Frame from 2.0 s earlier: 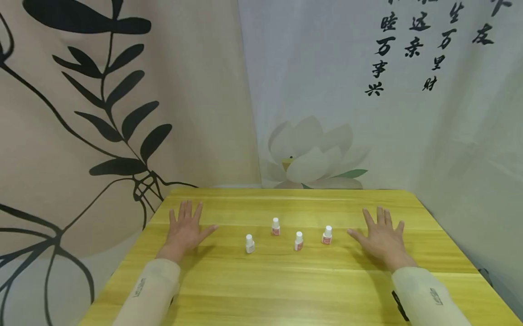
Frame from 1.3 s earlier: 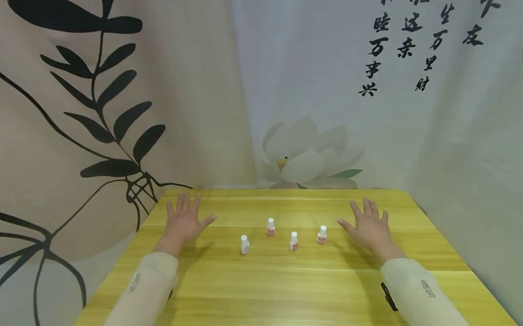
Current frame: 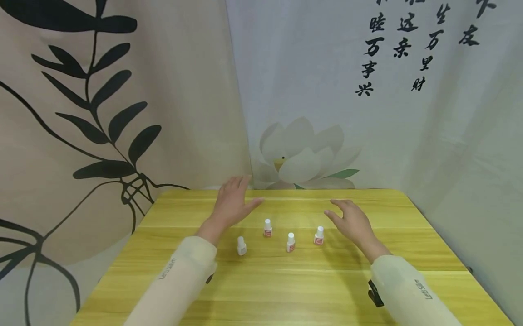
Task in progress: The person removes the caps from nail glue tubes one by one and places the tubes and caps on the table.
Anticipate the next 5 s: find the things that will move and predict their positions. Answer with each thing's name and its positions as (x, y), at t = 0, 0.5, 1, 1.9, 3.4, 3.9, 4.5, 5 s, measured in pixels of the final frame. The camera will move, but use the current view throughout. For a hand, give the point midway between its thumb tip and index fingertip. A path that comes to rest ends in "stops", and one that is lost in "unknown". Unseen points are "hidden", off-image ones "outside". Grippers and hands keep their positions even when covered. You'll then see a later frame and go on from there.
left hand: (252, 187) (286, 188) (305, 198) (314, 230) (314, 236) (315, 236) stops
right hand: (324, 206) (323, 207) (323, 209) (323, 219) (315, 227) stops

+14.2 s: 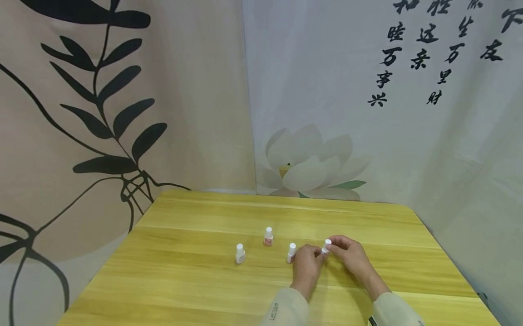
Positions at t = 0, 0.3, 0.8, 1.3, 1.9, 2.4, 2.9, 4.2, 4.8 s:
white glue cap with brush: (328, 243) (328, 243) (328, 243) (328, 243) (328, 243) (328, 242) (328, 242) (337, 235) (340, 235)
right hand: (322, 242) (322, 241) (321, 240) (321, 240) (321, 241) (321, 241) (321, 241) (329, 232) (333, 232)

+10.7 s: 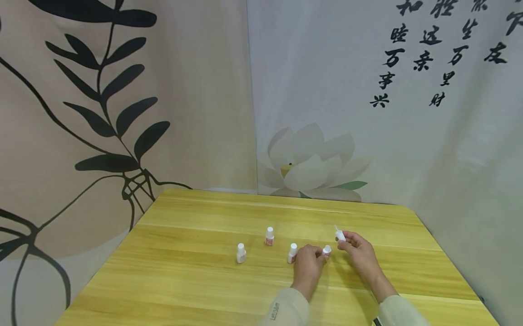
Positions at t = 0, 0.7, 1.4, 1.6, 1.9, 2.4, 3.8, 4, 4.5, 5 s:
white glue cap with brush: (340, 236) (341, 235) (343, 241) (343, 242) (344, 244) (342, 243) (345, 255) stops
right hand: (335, 236) (334, 236) (335, 242) (336, 245) (337, 245) (336, 246) (339, 257) (341, 256) (347, 254) (353, 241)

